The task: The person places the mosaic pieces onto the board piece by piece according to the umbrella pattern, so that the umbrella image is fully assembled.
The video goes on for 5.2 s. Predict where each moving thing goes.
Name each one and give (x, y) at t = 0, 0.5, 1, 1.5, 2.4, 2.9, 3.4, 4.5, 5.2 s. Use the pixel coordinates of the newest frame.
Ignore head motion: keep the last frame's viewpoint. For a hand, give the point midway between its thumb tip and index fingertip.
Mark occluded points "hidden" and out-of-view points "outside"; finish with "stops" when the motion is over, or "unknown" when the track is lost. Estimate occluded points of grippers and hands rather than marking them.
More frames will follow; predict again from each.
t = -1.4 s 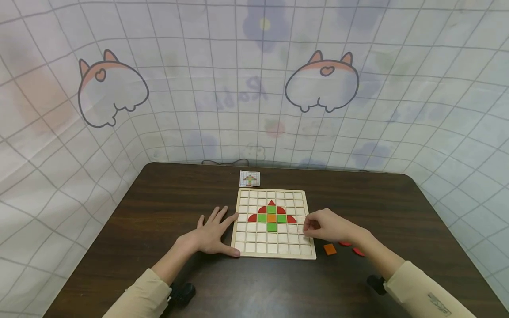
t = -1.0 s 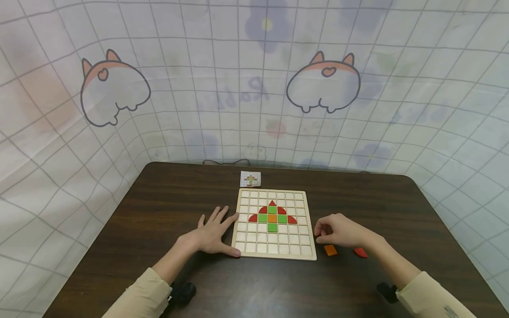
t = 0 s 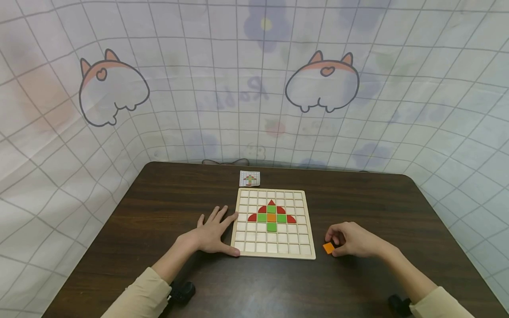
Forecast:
orange square tile: (328, 247) (327, 247) (324, 244) (311, 238) (285, 237) (274, 237) stops
right hand: (325, 245) (324, 244) (321, 241) (309, 236) (284, 236) (274, 235) (273, 235) (319, 230) (341, 237)

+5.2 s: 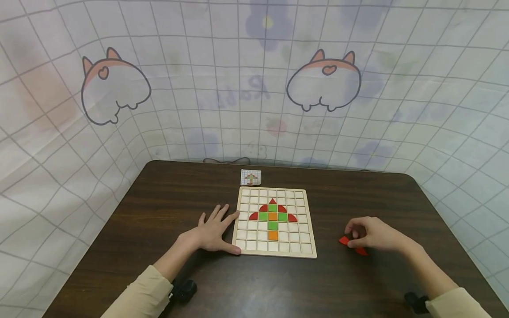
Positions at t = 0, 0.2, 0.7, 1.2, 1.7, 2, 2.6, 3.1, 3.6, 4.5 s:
red quarter-circle tile: (344, 240) (344, 240) (339, 238) (335, 236) (333, 236) (331, 236) (328, 235) (325, 236) (320, 234) (320, 233)
right hand: (342, 236) (339, 238) (333, 236) (330, 231) (327, 234) (326, 234) (322, 234) (320, 234) stops

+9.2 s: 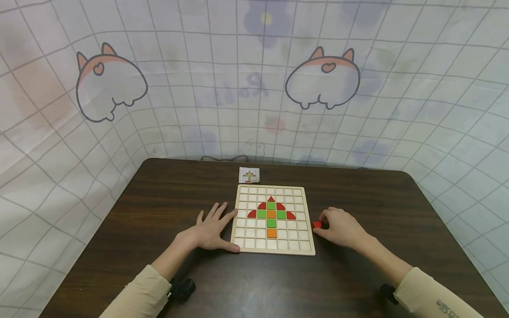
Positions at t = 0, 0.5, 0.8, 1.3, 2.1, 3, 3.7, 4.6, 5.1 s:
red quarter-circle tile: (317, 224) (311, 224) (303, 226) (290, 232) (274, 240) stops
right hand: (314, 224) (308, 225) (301, 227) (289, 233) (275, 241) (277, 239) (299, 234) (354, 240) (355, 243)

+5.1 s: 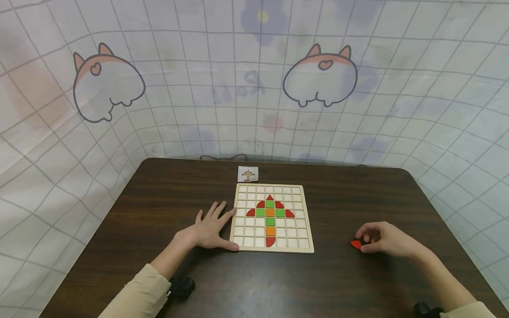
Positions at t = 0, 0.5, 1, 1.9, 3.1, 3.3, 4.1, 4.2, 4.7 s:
red quarter-circle tile: (356, 244) (356, 243) (355, 243) (350, 240) (305, 228) (299, 228) (277, 229) (276, 229) (267, 235)
right hand: (353, 240) (352, 241) (349, 240) (345, 238) (304, 229) (297, 229) (277, 229) (275, 229) (267, 235)

